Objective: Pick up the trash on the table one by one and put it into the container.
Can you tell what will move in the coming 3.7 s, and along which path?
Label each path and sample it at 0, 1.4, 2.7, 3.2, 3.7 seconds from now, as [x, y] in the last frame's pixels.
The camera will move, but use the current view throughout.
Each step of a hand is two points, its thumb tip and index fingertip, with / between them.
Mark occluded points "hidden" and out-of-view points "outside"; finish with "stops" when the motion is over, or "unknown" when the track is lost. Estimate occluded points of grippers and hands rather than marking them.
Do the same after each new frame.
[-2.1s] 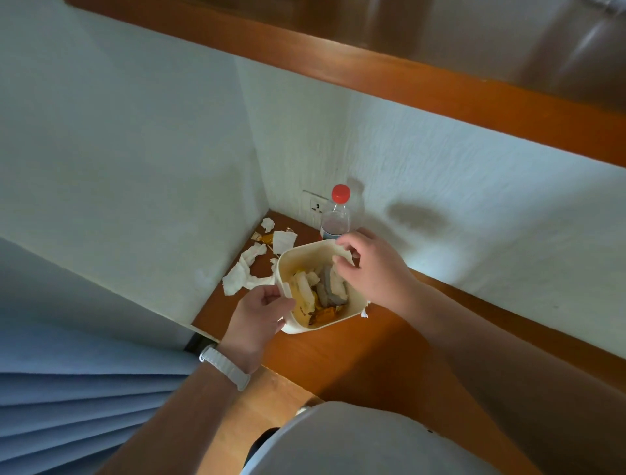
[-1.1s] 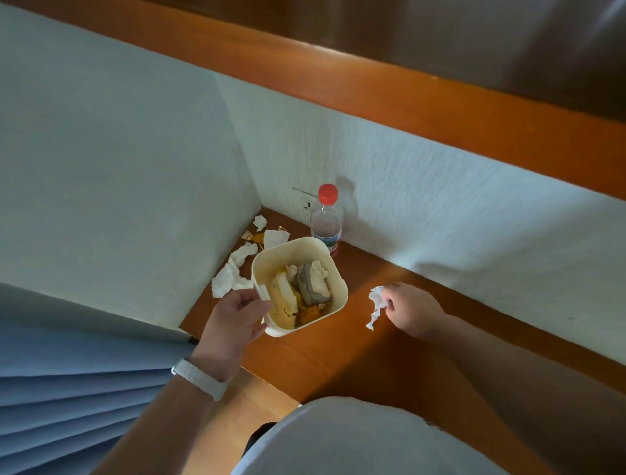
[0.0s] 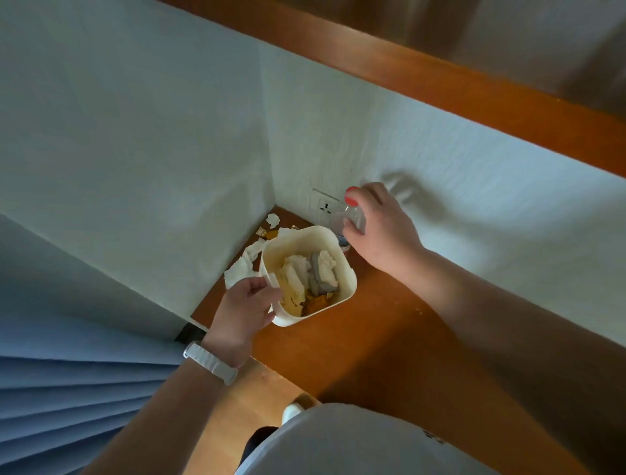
cream plastic container: [307, 274] [290, 286] [250, 326] [231, 326] [230, 328]
plastic bottle with red cap: [344, 221] [336, 290] [272, 332] [253, 334] [251, 339]
purple printed wrapper: hidden hidden [304, 274] [293, 273] [289, 275]
left hand: [279, 287]/[276, 282] [269, 297]/[267, 295] [232, 353]/[229, 347] [215, 365]/[214, 360] [210, 366]/[206, 360]
right hand: [346, 218]/[348, 196] [365, 267]/[362, 238] [339, 304]/[330, 271] [301, 285]/[292, 269] [304, 277]/[304, 284]

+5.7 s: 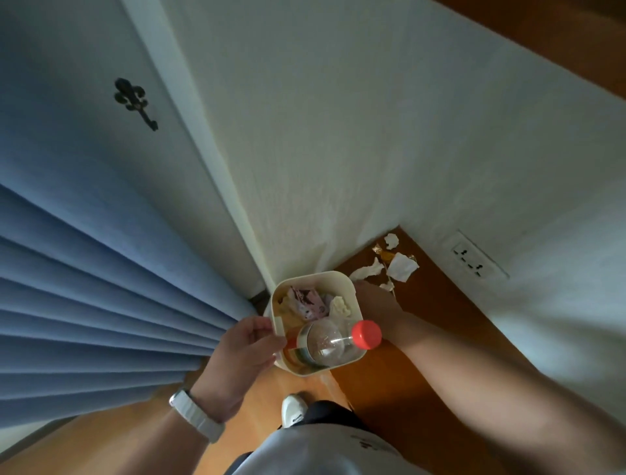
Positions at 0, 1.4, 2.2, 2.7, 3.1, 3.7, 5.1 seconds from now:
cream plastic container: [313, 321] [284, 342] [301, 333] [317, 323] [315, 329] [300, 350] [327, 318]
plastic bottle with red cap: [329, 341] [297, 358] [312, 355] [331, 342] [328, 348] [315, 360] [338, 338]
purple printed wrapper: [306, 303] hidden [287, 316] [304, 305] [299, 311] hidden [313, 298]
long white tissue: [364, 273] [275, 314] [326, 291] [342, 283] [339, 287] hidden [355, 279]
small white tissue scrap: [387, 286] [387, 286] [387, 286] [390, 291] [380, 259] [291, 312] hidden
left hand: [287, 337]/[284, 332] [249, 361]/[254, 352] [265, 353]/[270, 345] [285, 341]/[287, 333] [282, 345]/[284, 338] [269, 358]/[270, 348] [294, 331]/[297, 326]
right hand: [355, 300]/[351, 296] [299, 306]/[301, 302] [379, 305]/[383, 277] [394, 296]/[386, 292] [364, 258]/[361, 257] [275, 319]/[271, 306] [405, 281]/[404, 281]

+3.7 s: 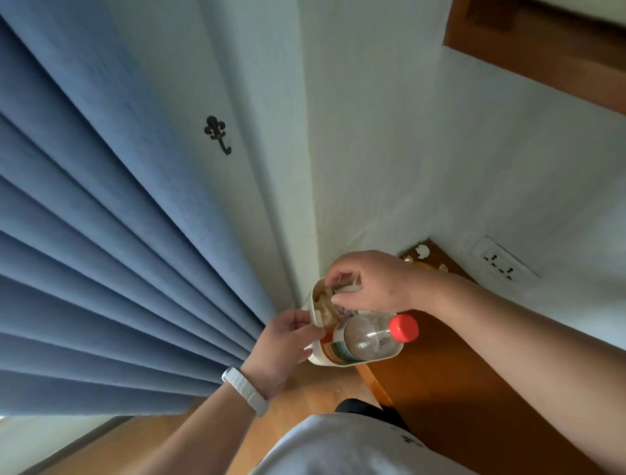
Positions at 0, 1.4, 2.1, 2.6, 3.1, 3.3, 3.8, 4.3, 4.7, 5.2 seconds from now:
cream plastic container: [350, 328] [371, 307] [346, 318] [335, 324] [358, 322] [358, 314] [367, 305] [367, 303] [364, 306] [337, 318]
plastic bottle with red cap: [364, 337] [381, 324] [358, 333] [353, 337] [374, 331] [371, 328] [379, 321] [381, 318] [375, 322] [348, 332]
purple printed wrapper: hidden [357, 289] [331, 301] [317, 301] hidden hidden hidden hidden hidden hidden
long white tissue: hidden [394, 273] hidden hidden hidden hidden [386, 271] [383, 270] [382, 272] [357, 283]
square white tissue with gold wrapper: [424, 265] [436, 280] [380, 277] [336, 302] [338, 296] [340, 301] [351, 296] [352, 295] [347, 298] [320, 310]
thin wooden stick: [440, 269] [440, 269] [440, 269] [440, 269] [440, 269] [440, 269] [440, 269] [429, 260] [455, 260] [446, 306]
left hand: [325, 332]/[323, 328] [342, 316]/[345, 312] [314, 331]/[314, 329] [312, 335]/[308, 329] [333, 327]/[329, 320] [329, 326]/[328, 320] [339, 319]/[338, 315] [338, 319]/[339, 315] [334, 322]/[337, 317] [308, 335]/[311, 330]
right hand: [331, 295]/[326, 286] [439, 284]/[438, 284] [385, 275]/[382, 276] [338, 293]/[336, 295] [339, 290]/[332, 285] [354, 271]/[351, 271] [420, 293]/[428, 295] [416, 295]/[424, 300] [435, 296]/[431, 287] [441, 301]/[435, 301]

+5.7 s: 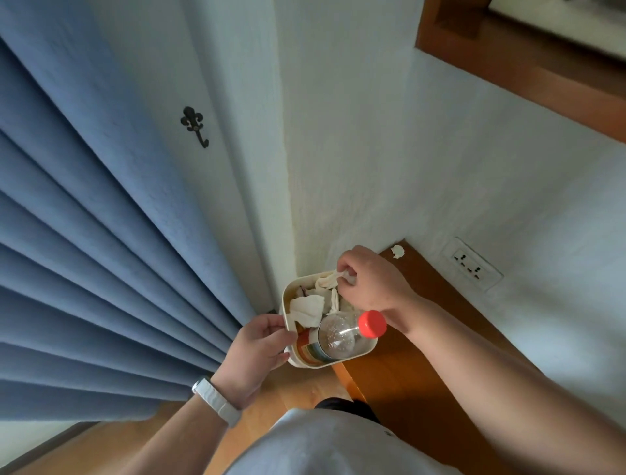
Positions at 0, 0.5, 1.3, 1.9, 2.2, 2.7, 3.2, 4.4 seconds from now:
cream plastic container: [327, 320] [324, 317] [337, 311] [328, 310] [328, 316] [337, 307] [398, 284] [422, 237]
plastic bottle with red cap: [338, 335] [338, 330] [350, 325] [341, 324] [341, 328] [354, 313] [418, 288] [441, 237]
long white tissue: [330, 282] [335, 277] [348, 274] [342, 270] [346, 267] [352, 261] [410, 242] [427, 204]
square white tissue with gold wrapper: [306, 310] [305, 309] [319, 305] [309, 302] [306, 305] [317, 294] [383, 271] [408, 232]
thin wooden stick: [337, 282] [368, 277] [385, 262] [371, 272] [369, 272] [365, 273] [504, 224] hidden
small white tissue wad: [397, 252] [396, 256] [395, 262] [376, 254] [321, 273] [333, 271] hidden hidden
left hand: [297, 336]/[298, 330] [293, 334]/[296, 329] [313, 327]/[310, 323] [299, 327]/[299, 323] [295, 330]/[295, 326] [307, 319]/[307, 315] [372, 293]/[374, 292] [412, 253]/[416, 253]
right hand: [339, 276]/[340, 271] [385, 261]/[386, 256] [402, 272]/[402, 270] [377, 255]/[382, 256] [325, 274]/[323, 269] [382, 288]/[387, 264] [418, 310]/[440, 279] [440, 249]/[457, 234]

